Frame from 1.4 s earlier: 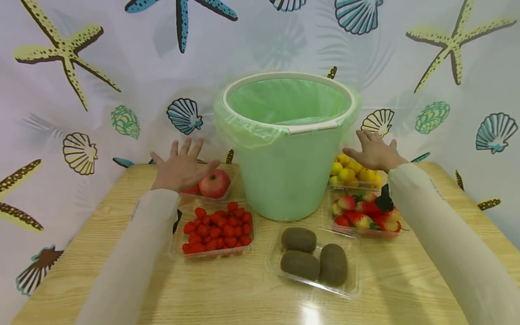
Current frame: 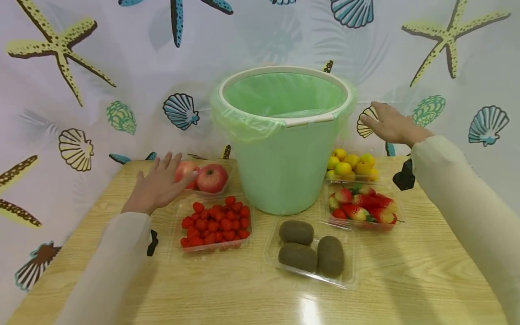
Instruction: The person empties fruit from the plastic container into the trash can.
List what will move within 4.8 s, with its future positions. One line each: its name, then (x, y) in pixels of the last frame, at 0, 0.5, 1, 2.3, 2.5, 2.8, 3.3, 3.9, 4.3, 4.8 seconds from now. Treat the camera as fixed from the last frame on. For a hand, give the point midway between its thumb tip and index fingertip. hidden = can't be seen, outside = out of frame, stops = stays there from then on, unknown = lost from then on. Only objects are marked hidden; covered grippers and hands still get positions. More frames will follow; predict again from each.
clear plastic raspberry tray: (214, 226) (214, 226) (214, 226) (214, 226) (213, 227) (213, 228) (210, 225) (215, 230) (212, 226) (196, 202)
bunch of red raspberries: (214, 223) (214, 223) (214, 223) (214, 223) (215, 225) (214, 225) (213, 222) (216, 227) (213, 223) (197, 199)
right hand: (341, 112) (339, 85) (317, 82) unknown

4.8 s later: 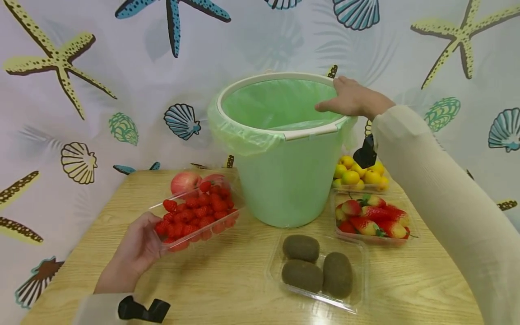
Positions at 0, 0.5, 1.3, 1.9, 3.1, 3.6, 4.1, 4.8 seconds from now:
clear plastic raspberry tray: (195, 216) (163, 181) (139, 122) (158, 98) (227, 86) (236, 92) (237, 92) (241, 90)
bunch of red raspberries: (196, 213) (164, 176) (139, 118) (158, 92) (225, 84) (236, 89) (239, 92) (242, 95)
left hand: (162, 208) (135, 175) (111, 122) (127, 92) (192, 71) (198, 70) (210, 73) (218, 75)

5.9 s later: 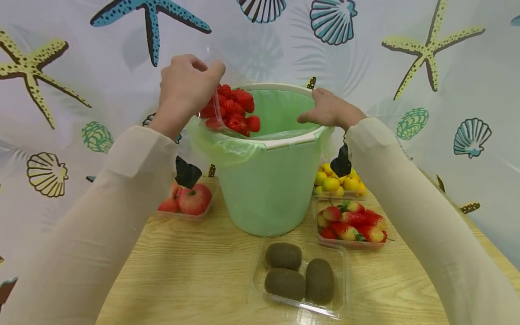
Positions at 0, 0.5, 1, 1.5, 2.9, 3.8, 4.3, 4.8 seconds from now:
clear plastic raspberry tray: (230, 98) (233, 97) (236, 96) (240, 94) (255, 89) (254, 91) (250, 90) (241, 89)
bunch of red raspberries: (231, 110) (233, 111) (241, 119) (245, 112) (255, 101) hidden hidden hidden
left hand: (204, 78) (208, 76) (211, 78) (218, 75) (239, 73) (243, 74) (234, 71) (212, 73)

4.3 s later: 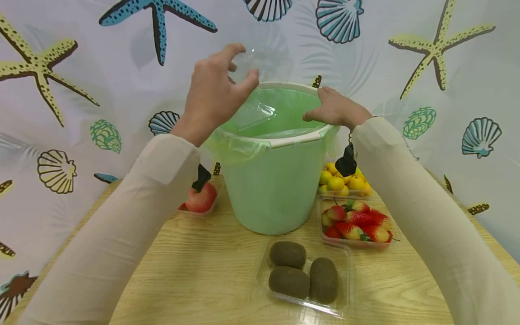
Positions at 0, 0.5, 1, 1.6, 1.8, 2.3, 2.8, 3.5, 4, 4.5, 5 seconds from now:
clear plastic raspberry tray: (256, 88) (246, 88) (237, 94) (224, 98) (217, 99) (197, 103) (172, 110) (140, 147) (147, 174) (163, 191) (175, 214)
left hand: (240, 70) (218, 72) (202, 80) (182, 85) (177, 87) (160, 93) (136, 104) (106, 132) (120, 157) (131, 176) (144, 196)

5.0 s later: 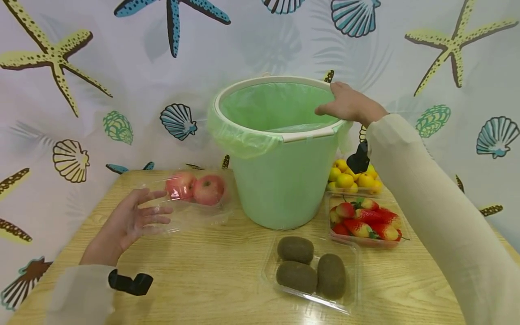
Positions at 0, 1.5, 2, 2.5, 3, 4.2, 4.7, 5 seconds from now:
clear plastic raspberry tray: (185, 206) (208, 244) (206, 248) (209, 251) stops
left hand: (156, 188) (176, 220) (176, 225) (176, 232) (176, 227) (158, 189) (159, 196) (159, 201)

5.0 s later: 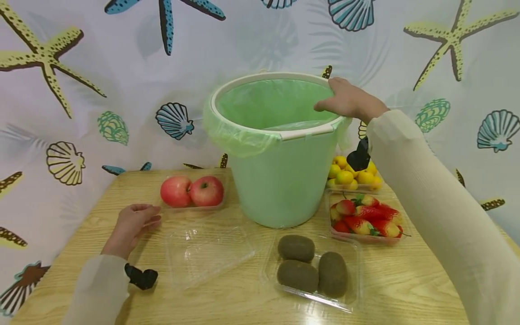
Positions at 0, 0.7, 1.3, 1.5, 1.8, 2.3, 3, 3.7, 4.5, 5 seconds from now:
clear plastic tray with two red apples: (193, 194) (196, 200) (196, 199) (196, 199) (194, 198) (193, 199) (194, 202) (184, 194) (163, 166) (147, 146)
left hand: (156, 202) (162, 217) (160, 205) (161, 202) (159, 199) (159, 199) (161, 206) (152, 198) unknown

